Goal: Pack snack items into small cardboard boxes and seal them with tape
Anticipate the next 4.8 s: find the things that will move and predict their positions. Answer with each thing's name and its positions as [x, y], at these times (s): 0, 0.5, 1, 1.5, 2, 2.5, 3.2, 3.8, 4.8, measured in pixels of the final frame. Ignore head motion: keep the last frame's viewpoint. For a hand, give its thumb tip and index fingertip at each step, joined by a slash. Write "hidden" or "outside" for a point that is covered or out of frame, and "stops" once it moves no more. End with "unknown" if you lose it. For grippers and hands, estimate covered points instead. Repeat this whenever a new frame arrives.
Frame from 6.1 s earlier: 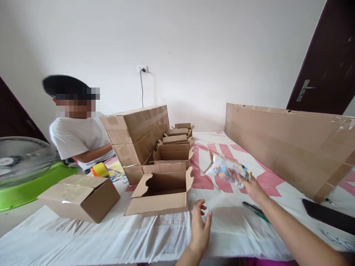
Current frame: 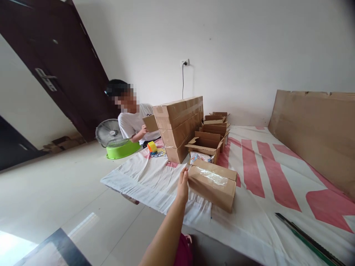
small cardboard box with single tape strip: [212, 183] [235, 199] [231, 201] [231, 201] [235, 203] [235, 201] [236, 201] [235, 198] [241, 203]
green and black utility knife: [308, 240] [293, 231] [279, 187] [219, 181] [234, 188] [237, 185] [250, 194] [285, 204] hidden
left hand: [186, 172]/[187, 168] [210, 190]/[208, 179] [205, 186]/[205, 190] [205, 185]/[205, 188] [207, 186]/[209, 189] [207, 185]/[209, 189] [208, 185]/[209, 189] [212, 192]/[214, 194] [213, 193]/[215, 182]

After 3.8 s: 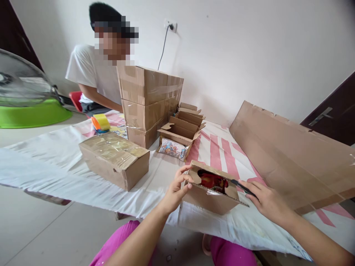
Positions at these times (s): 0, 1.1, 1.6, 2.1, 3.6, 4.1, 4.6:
green and black utility knife: [245, 190] hidden hidden [244, 214] stops
left hand: [192, 184]/[192, 185] [186, 183]/[190, 172] [188, 178]/[187, 177] [174, 174]/[171, 178] [217, 237]/[213, 236] [213, 238]/[214, 235] [214, 258]/[218, 246]

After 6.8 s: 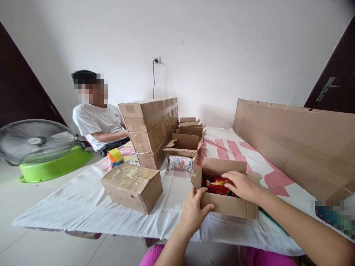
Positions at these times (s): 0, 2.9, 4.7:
small cardboard box with single tape strip: [226, 190] [190, 170] [190, 170]
red snack packet: [219, 186] [235, 212] [232, 164]
left hand: [210, 205]/[207, 190] [224, 220]/[219, 200] unknown
right hand: [227, 184]/[221, 176] [240, 223]/[239, 215] [242, 170]/[237, 164]

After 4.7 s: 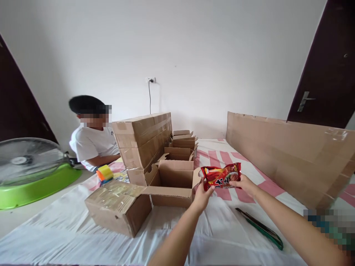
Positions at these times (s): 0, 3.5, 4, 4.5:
small heavily taped cardboard box: [119, 206] [119, 206] [119, 206] [142, 212]
red snack packet: [221, 177] [180, 187] stops

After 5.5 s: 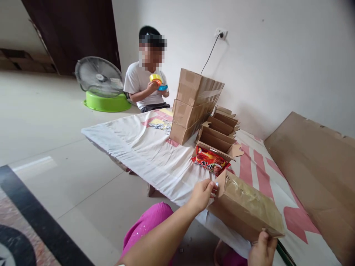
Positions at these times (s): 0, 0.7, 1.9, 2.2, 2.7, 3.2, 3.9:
small heavily taped cardboard box: [247, 208] [247, 209] [258, 208] stops
strip of blue and white labels: hidden hidden hidden outside outside outside [234, 248]
left hand: [216, 181]/[216, 189] [214, 193]/[217, 185] [238, 222]/[243, 226] [240, 224]/[245, 227] [240, 225]/[245, 227] [262, 261]/[255, 254] [243, 244]/[239, 236]
right hand: [263, 233]/[267, 224] [264, 234]/[268, 225] outside outside outside outside [248, 243]/[245, 238]

